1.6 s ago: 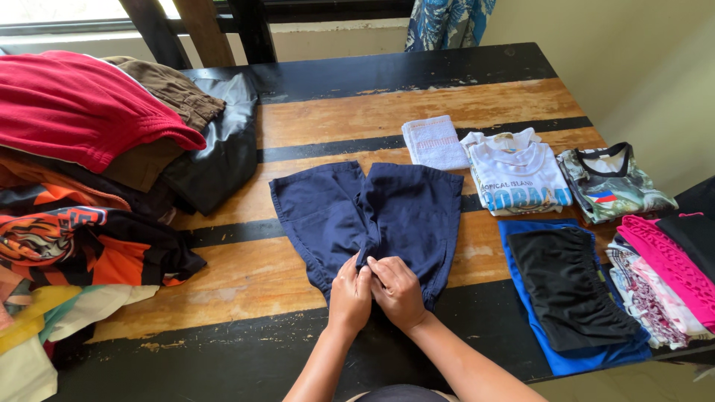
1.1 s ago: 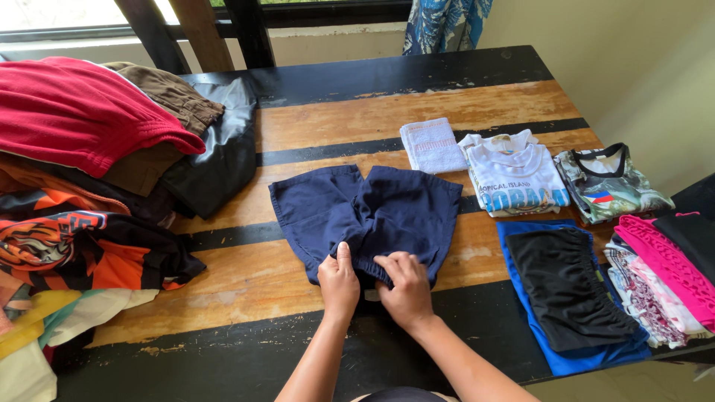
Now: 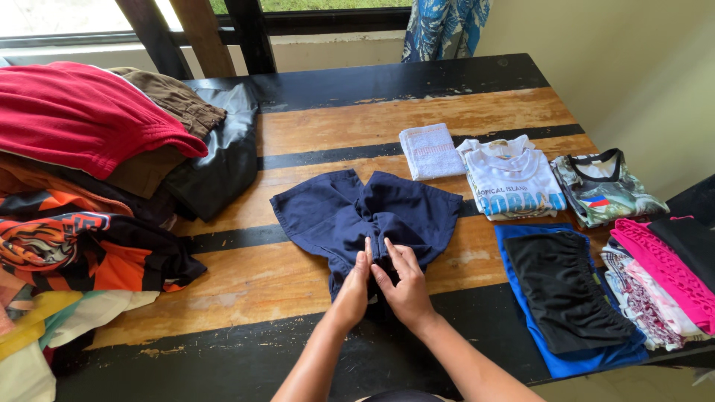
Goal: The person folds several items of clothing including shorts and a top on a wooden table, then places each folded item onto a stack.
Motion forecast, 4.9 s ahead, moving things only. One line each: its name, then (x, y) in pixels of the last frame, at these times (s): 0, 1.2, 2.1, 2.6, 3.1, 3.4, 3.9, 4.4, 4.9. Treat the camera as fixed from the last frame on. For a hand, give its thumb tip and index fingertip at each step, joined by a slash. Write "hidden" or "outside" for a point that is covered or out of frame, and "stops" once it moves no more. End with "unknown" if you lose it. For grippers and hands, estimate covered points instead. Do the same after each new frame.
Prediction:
navy blue shorts: (369, 227) (359, 250) (390, 286) (382, 266) (371, 214) (372, 242) (374, 238) (376, 252) (374, 260)
left hand: (359, 253)/(367, 239) (359, 229)/(357, 226) (346, 225)/(343, 219) (332, 217)/(331, 194) (320, 277)/(329, 264) (323, 312)/(334, 303) (376, 293)/(367, 264) (374, 318)/(366, 286) (326, 230)/(315, 224)
right hand: (375, 268)/(386, 239) (412, 280)/(412, 267) (451, 234)/(454, 225) (446, 226)/(454, 217) (443, 282)/(440, 277) (446, 305)/(435, 305) (382, 295)/(380, 269) (382, 319)/(381, 290) (411, 218)/(419, 210)

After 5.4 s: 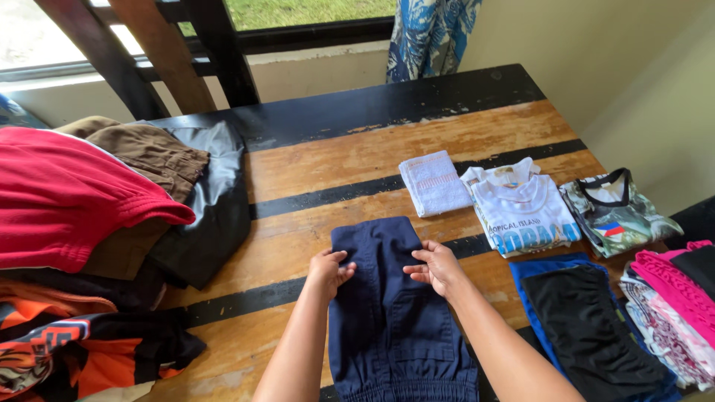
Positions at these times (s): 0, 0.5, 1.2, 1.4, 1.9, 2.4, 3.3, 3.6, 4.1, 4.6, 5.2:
navy blue shorts: (391, 310) (397, 328) (400, 318) (399, 318) (396, 311) (380, 305) (374, 311) (373, 314) (370, 315) (366, 318) (361, 310)
left hand: (344, 253)/(340, 250) (346, 322)/(357, 326) (374, 258)/(376, 241) (372, 248)/(374, 246) (352, 243)/(363, 243) (340, 252)/(332, 247) (316, 340)/(297, 336) (308, 333)/(297, 327) (313, 348)/(291, 347) (303, 273)/(296, 278) (280, 269)/(278, 276)
right hand: (414, 251)/(413, 248) (436, 318)/(422, 317) (393, 247)/(393, 246) (386, 249)/(391, 255) (435, 232)/(441, 230) (408, 289)/(409, 291) (432, 313)/(421, 298) (430, 313)/(420, 298) (426, 306)/(421, 293) (411, 268)/(410, 249) (405, 268)/(413, 245)

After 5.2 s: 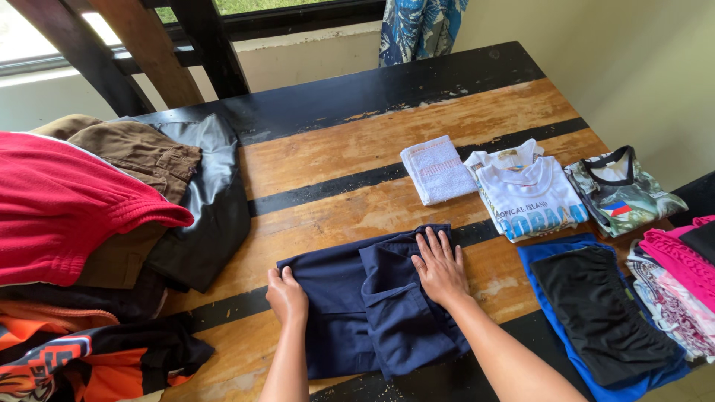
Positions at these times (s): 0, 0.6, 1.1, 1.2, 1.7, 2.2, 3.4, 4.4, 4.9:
navy blue shorts: (371, 304) (372, 304) (372, 305) (374, 304) (372, 305) (375, 305) (375, 311) (372, 292) (387, 289)
left hand: (286, 267)/(284, 274) (298, 282)/(286, 277) (349, 281)/(339, 254) (326, 270)/(309, 244) (344, 312)/(329, 282) (428, 317)/(416, 278) (295, 273)/(299, 273) (288, 250)/(296, 249) (275, 273)/(271, 269)
right hand: (414, 259)/(419, 235) (413, 259)/(424, 234) (413, 259)/(424, 233) (413, 258)/(424, 233) (415, 260)/(426, 235) (444, 267)/(429, 246) (424, 258)/(426, 237) (417, 220)/(419, 225) (446, 225)/(448, 227)

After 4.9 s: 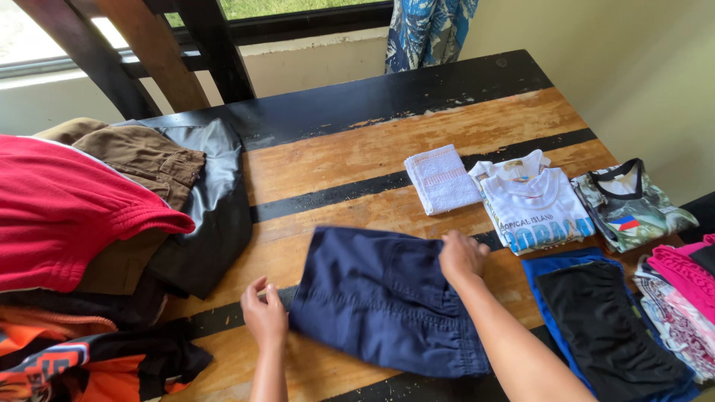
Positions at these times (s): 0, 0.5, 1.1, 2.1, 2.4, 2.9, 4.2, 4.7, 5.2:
navy blue shorts: (387, 301) (369, 321) (363, 337) (370, 335) (367, 329) (371, 329) (373, 321) (371, 323) (371, 331)
left hand: (274, 285)/(269, 280) (344, 353)/(310, 348) (294, 359)/(295, 361) (308, 329)/(299, 335) (297, 289)/(301, 299) (305, 291)/(299, 293) (377, 336)/(362, 304) (381, 350)/(365, 313) (384, 347)/(349, 300)
right hand: (447, 238)/(449, 240) (447, 318)/(449, 318) (429, 330)/(434, 334) (423, 307)/(431, 316) (399, 263)/(408, 281) (407, 261)/(414, 267) (412, 260)/(416, 254) (403, 270)/(399, 248) (384, 273)/(383, 252)

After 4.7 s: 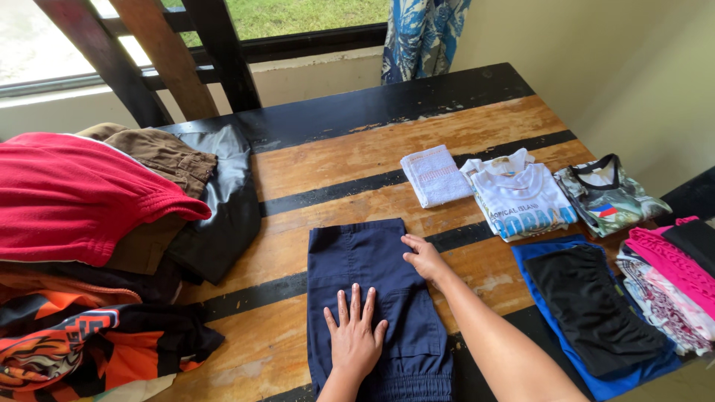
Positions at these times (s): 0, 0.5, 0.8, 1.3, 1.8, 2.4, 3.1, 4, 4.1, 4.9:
navy blue shorts: (374, 307) (374, 311) (374, 311) (374, 311) (374, 311) (375, 312) (387, 349) (376, 322) (377, 320) (376, 327)
left hand: (384, 322)/(369, 290) (387, 319)/(354, 278) (365, 309)/(349, 281) (341, 383)/(341, 352) outside/(347, 395) outside/(344, 397) outside/(344, 401) (321, 286)/(324, 291) (321, 285)/(324, 291) (327, 348)/(330, 352)
right hand: (403, 255)/(400, 235) (386, 255)/(385, 236) (383, 298)/(386, 271) (407, 354)/(402, 325) outside/(418, 387) (444, 396)/(430, 381) (478, 375)/(470, 366) (412, 270)/(412, 267) (413, 267)/(412, 264) (435, 319)/(436, 326)

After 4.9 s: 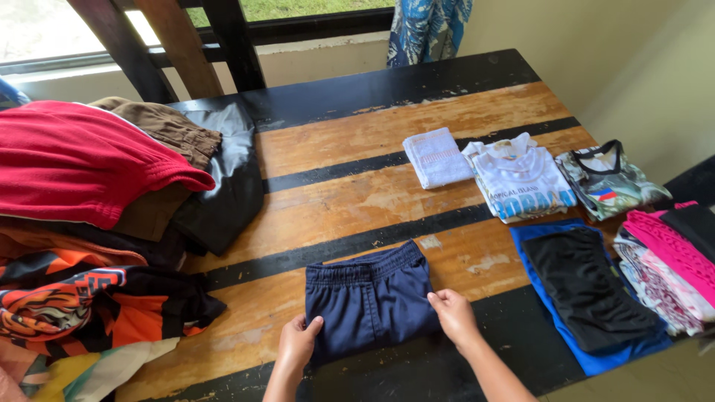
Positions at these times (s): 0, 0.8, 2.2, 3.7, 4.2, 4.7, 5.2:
navy blue shorts: (371, 299) (373, 302) (373, 310) (617, 282) (603, 288) (609, 290) (625, 289)
left hand: (323, 316)/(326, 320) (356, 309)/(331, 281) (328, 343)/(301, 338) (571, 238)/(568, 234) (545, 247)/(540, 244) (585, 259)/(548, 225) (637, 276)/(638, 246)
right hand: (428, 294)/(429, 301) (396, 298)/(404, 275) (420, 310)/(444, 297) (679, 323)/(665, 306) (659, 332)/(644, 316) (662, 334)/(653, 354) (604, 311)/(651, 285)

